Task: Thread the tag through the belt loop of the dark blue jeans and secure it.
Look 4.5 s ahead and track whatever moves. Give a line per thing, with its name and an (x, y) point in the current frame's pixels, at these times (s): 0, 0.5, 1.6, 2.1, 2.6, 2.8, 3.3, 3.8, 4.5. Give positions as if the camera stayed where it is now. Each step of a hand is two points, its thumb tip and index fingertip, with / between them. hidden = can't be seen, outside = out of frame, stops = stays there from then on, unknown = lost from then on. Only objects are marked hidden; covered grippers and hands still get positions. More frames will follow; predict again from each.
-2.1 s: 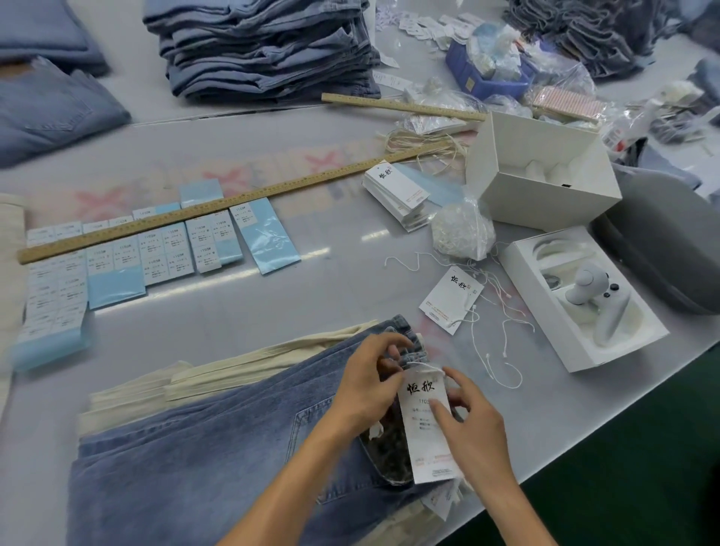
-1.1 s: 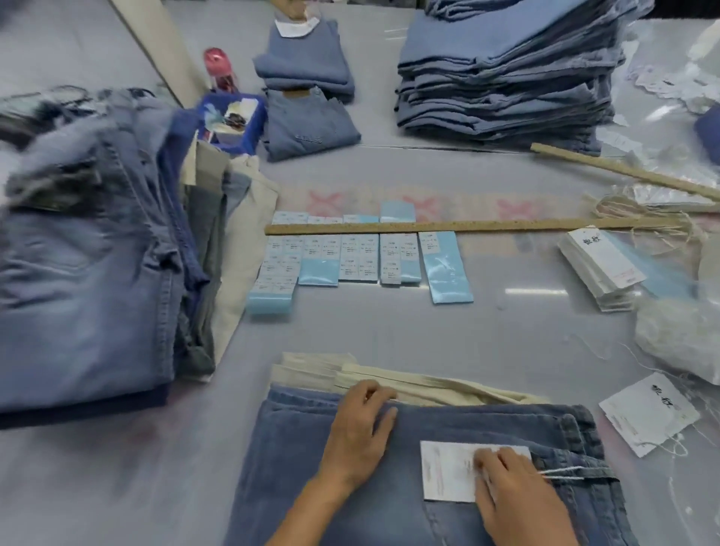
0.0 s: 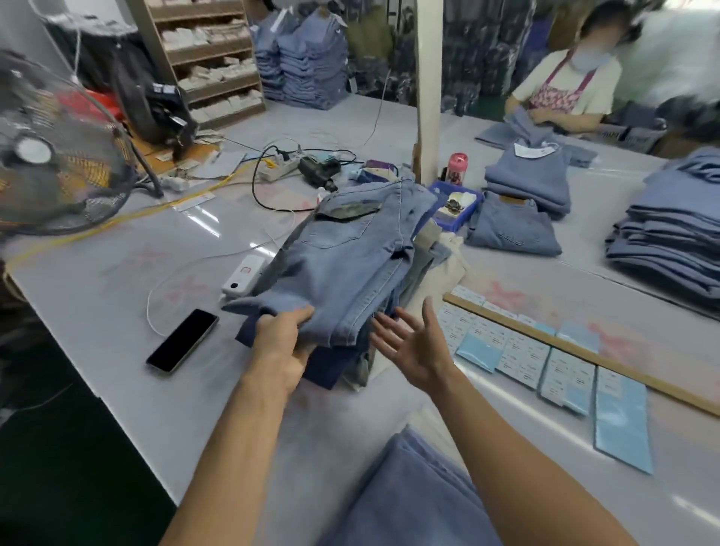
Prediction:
light blue jeans with leopard pocket flap: (338, 261) (328, 416) outside outside outside outside outside outside outside
left hand: (313, 312)/(308, 303) (279, 511)/(254, 491) (483, 522)/(468, 472) outside outside outside outside outside outside
right hand: (419, 298)/(388, 311) (385, 329)/(400, 320) outside outside outside outside outside outside outside

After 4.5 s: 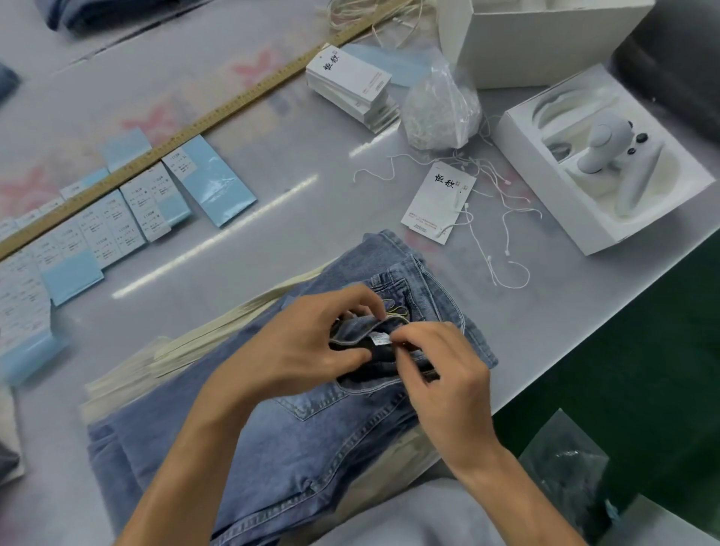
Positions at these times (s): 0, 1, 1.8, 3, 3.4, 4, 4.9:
light blue jeans with leopard pocket flap: (292, 405) (293, 407) (297, 390) (316, 356) stops
left hand: (373, 352)/(383, 318) (359, 347)/(372, 304) (306, 316)/(302, 291) (133, 338)/(108, 320) (24, 343)/outside (46, 340)/outside (48, 341)/outside
right hand: (405, 342)/(401, 331) (383, 365)/(390, 359) (419, 310)/(425, 299) (270, 263)/(277, 256) (33, 322)/(23, 317) (42, 334)/(48, 327) (42, 327)/(41, 325)

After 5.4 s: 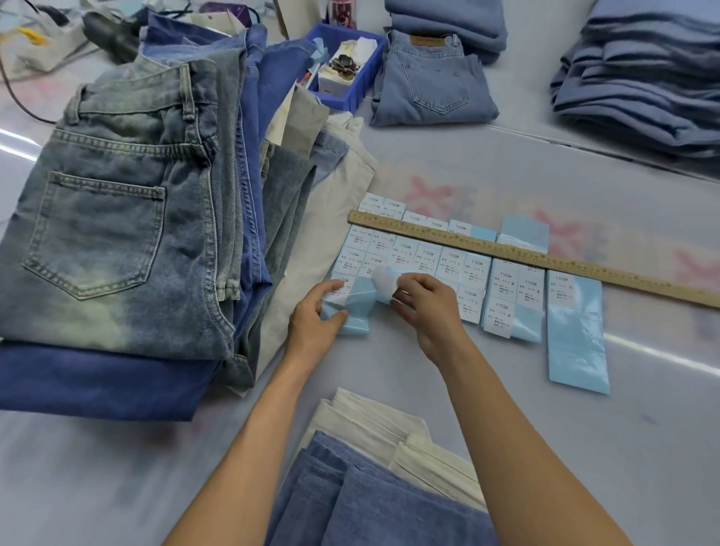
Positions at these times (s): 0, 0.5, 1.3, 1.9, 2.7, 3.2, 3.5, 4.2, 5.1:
small white size sticker: (386, 283) (535, 366) outside outside outside outside outside outside outside
left hand: (343, 313)/(343, 282) (468, 341)/(466, 350) outside outside outside outside outside outside outside
right hand: (397, 282)/(396, 281) (525, 364)/(529, 355) outside outside outside outside outside outside outside

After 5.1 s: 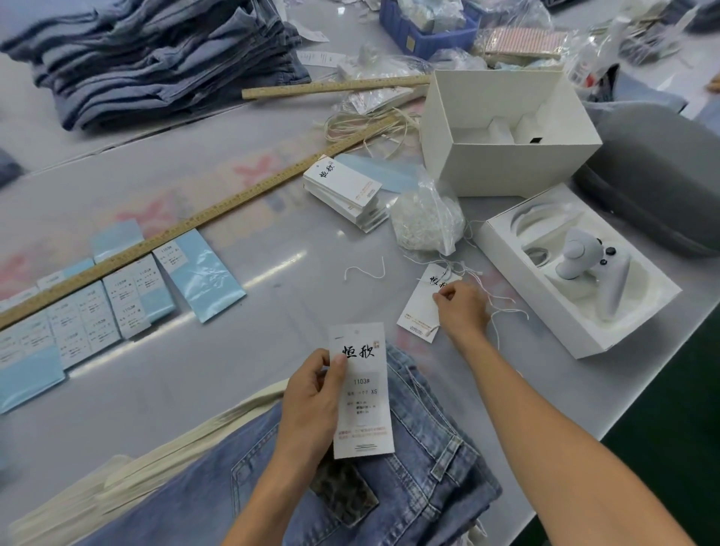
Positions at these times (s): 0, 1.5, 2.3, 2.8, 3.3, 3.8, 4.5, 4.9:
white brand hang tag: (361, 390) (334, 385) (334, 417) (423, 328) (436, 367) (431, 374) (431, 374) (381, 357)
white tag string: (452, 277) (310, 392) (290, 416) (376, 378) (362, 381) (331, 375) (328, 374) (276, 341)
left hand: (344, 354)/(344, 382) (286, 371)/(319, 364) (325, 385)/(325, 391) (381, 352)/(383, 342) (354, 352)/(353, 358) (324, 350)/(338, 344) (323, 344)/(328, 350) (229, 295)/(241, 296)
right hand: (437, 295)/(439, 296) (332, 372)/(333, 374) (333, 384)/(333, 379) (396, 357)/(400, 338) (381, 381)/(381, 389) (350, 357)/(350, 366) (350, 365)/(347, 355) (369, 396)/(382, 338)

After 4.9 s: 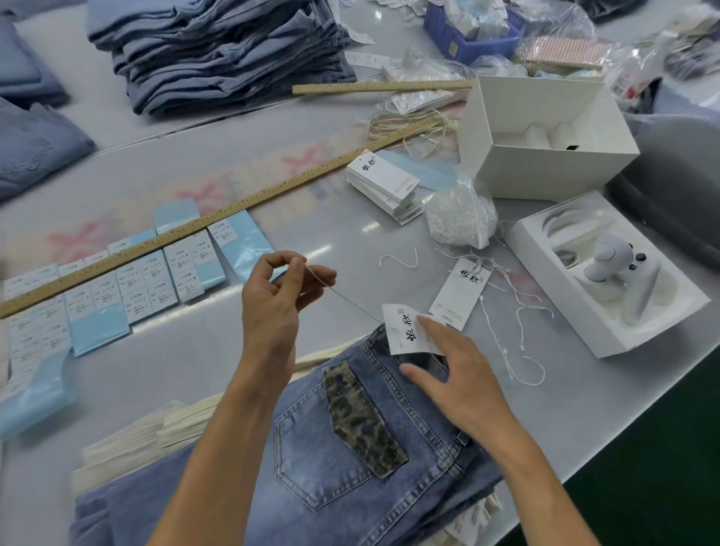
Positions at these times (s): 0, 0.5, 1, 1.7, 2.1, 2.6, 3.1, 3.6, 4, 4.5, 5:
white brand hang tag: (416, 332) (427, 358) (424, 362) (407, 361) (409, 363) (408, 363) (411, 361) (410, 363) (411, 382) (406, 423) (391, 412)
white tag string: (343, 296) (366, 307) (380, 323) (383, 329) (387, 330) (389, 331) (393, 331) (382, 332) (366, 351) (380, 368) (385, 362)
left hand: (293, 261)/(305, 263) (345, 279)/(350, 281) (371, 309)/(376, 303) (379, 334)/(383, 321) (386, 334)/(386, 324) (388, 335)/(386, 324) (397, 334)/(387, 328) (401, 336)/(395, 326) (366, 375)/(367, 343) (390, 408)/(370, 367) (402, 427)/(375, 392)
right hand: (404, 365)/(418, 316) (391, 366)/(391, 352) (387, 341)/(388, 337) (396, 338)/(396, 325) (395, 336)/(395, 327) (398, 334)/(397, 327) (402, 335)/(401, 328) (402, 339)/(400, 331) (398, 357)/(390, 329) (414, 401)/(409, 376) (411, 407)/(402, 366)

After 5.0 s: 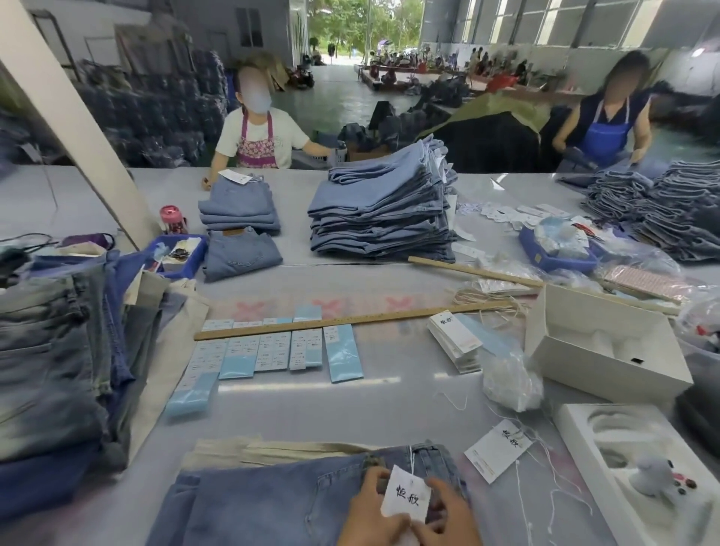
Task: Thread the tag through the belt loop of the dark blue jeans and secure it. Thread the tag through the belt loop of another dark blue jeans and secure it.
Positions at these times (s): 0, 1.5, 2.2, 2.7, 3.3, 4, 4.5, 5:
white brand hang tag: (405, 504) (378, 425) stops
white tag string: (412, 459) (383, 454) hidden hidden hidden hidden hidden hidden
dark faded gray-blue jeans: (47, 366) (47, 366) (62, 384) (74, 363) (83, 268) (297, 267) (375, 522) (360, 520)
left hand: (409, 522)/(397, 484) (189, 522)/(189, 486) (18, 432)/(6, 464) outside outside (108, 233)/(71, 183) (281, 518)/(275, 490) (253, 488)/(251, 476)
right hand: (422, 513)/(425, 476) (211, 523)/(224, 483) (71, 417)/(95, 401) (73, 356)/(82, 372) (67, 277)/(62, 265) (384, 220)/(417, 169) (456, 537)/(449, 518) (447, 533)/(462, 514)

